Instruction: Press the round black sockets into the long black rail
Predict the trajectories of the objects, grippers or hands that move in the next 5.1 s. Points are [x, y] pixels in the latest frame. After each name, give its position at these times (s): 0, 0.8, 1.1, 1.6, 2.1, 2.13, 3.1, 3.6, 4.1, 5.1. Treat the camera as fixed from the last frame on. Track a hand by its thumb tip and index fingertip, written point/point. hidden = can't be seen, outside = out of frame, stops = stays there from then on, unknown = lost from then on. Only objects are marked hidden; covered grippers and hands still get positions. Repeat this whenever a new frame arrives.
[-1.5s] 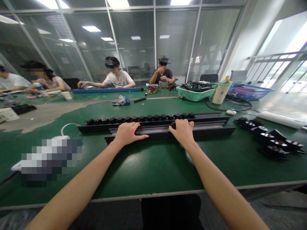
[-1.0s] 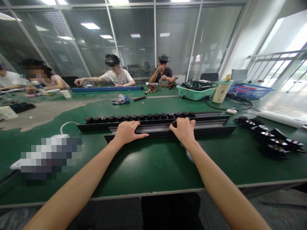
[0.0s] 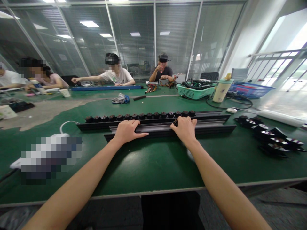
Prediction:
right hand: [174, 123]/[177, 124] [175, 123]/[177, 124] [175, 123]/[178, 124] [176, 122]/[178, 124] [177, 123]/[180, 123] [177, 123]/[180, 123] [178, 123]/[181, 122] stops

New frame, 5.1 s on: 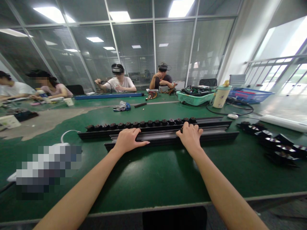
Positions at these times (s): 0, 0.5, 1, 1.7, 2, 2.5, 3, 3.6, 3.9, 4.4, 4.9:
round black socket: [182, 130] [182, 130] [182, 130] [183, 131] [184, 131] [184, 130] [185, 131] [187, 130] [187, 130] [188, 130] hidden
right hand: [181, 130]/[184, 129] [182, 130]/[184, 129] [182, 131]/[185, 129] [184, 131]/[185, 129] [184, 132]/[185, 129] [183, 132]/[186, 129] [184, 132]/[188, 130] [187, 132]/[189, 130] [187, 132]/[191, 128] stops

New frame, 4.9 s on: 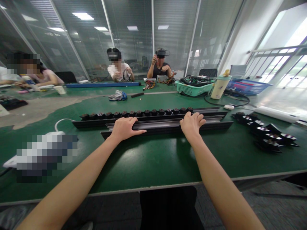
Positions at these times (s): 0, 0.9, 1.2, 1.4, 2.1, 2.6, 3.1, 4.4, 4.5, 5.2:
right hand: [185, 120]/[187, 118] [189, 119]/[189, 118] [191, 119]/[191, 118] [191, 119]/[191, 118] [190, 119]/[191, 118] [191, 119]/[190, 118] [189, 120]/[191, 118] [195, 120]/[195, 117] [195, 120]/[195, 118] unknown

